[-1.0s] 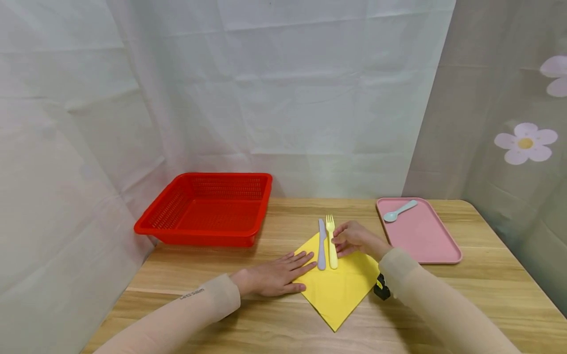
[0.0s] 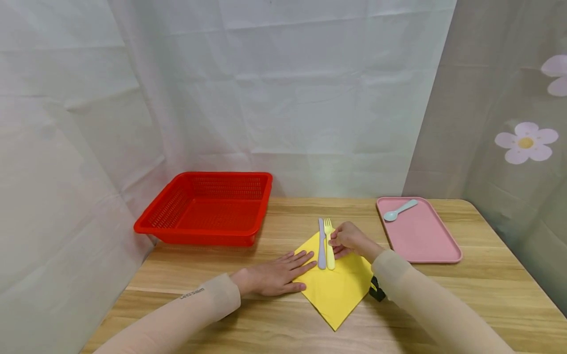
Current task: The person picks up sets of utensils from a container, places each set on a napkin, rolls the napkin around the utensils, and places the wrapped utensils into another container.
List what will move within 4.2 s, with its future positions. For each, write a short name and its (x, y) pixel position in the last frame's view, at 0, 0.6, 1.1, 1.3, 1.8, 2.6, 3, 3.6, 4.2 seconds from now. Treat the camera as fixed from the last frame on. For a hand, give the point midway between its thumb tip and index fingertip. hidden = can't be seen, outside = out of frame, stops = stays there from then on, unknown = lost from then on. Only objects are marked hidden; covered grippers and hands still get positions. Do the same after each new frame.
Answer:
right hand: (320, 243) (321, 243) (322, 244) (322, 243) (326, 239) (342, 231) (361, 228) (380, 228) (394, 224)

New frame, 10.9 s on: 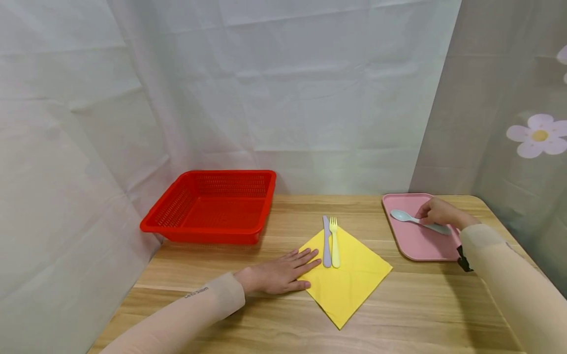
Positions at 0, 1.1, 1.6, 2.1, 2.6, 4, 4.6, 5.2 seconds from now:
light blue plastic spoon: (419, 221) (419, 220) (414, 217) (402, 217) (382, 220) (346, 240) stops
right hand: (412, 222) (411, 220) (406, 215) (393, 215) (371, 218) (336, 239) stops

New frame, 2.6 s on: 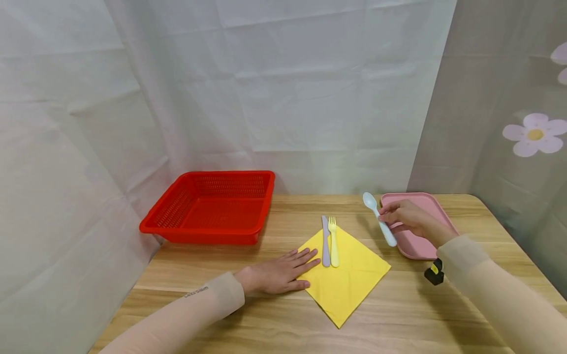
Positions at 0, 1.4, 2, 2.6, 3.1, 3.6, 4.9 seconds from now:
light blue plastic spoon: (380, 219) (343, 241) stops
right hand: (369, 218) (335, 238) (333, 240) (333, 241) (335, 239) (341, 234) (342, 292)

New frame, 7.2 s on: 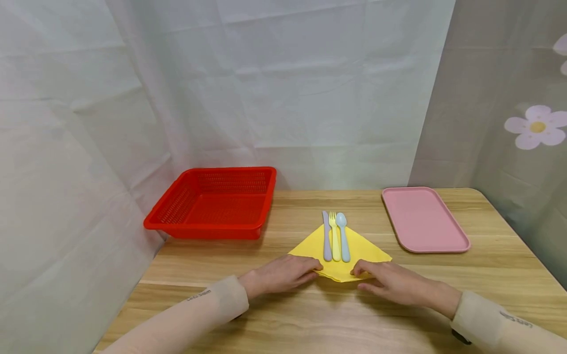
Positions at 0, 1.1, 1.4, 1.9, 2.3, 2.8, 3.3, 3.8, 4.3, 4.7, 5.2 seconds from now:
yellow paper napkin: (339, 263) (339, 251) (338, 245) (339, 243) (342, 243) stops
left hand: (309, 278) (306, 256) (306, 248) (314, 236) (327, 244) (330, 247) stops
right hand: (348, 283) (350, 253) (348, 244) (345, 236) (344, 236) (344, 239) (344, 239) (344, 242) (348, 264) stops

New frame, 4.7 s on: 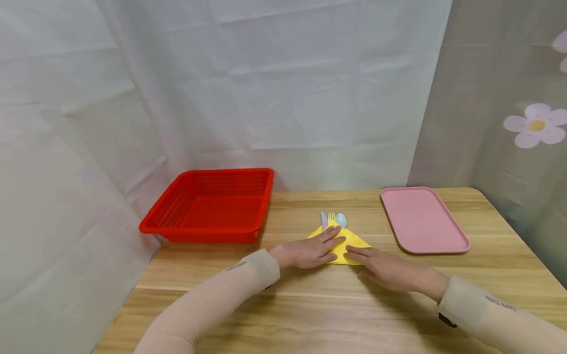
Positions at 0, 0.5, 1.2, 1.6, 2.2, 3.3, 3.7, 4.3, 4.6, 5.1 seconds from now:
left hand: (331, 248) (331, 248) (332, 250) (332, 250) (332, 250) (328, 261) (328, 261) (319, 263) (316, 264) (310, 262)
right hand: (343, 265) (345, 269) (341, 278) (350, 278) (383, 279) (355, 254) (338, 247) (335, 246) (332, 248) (328, 252)

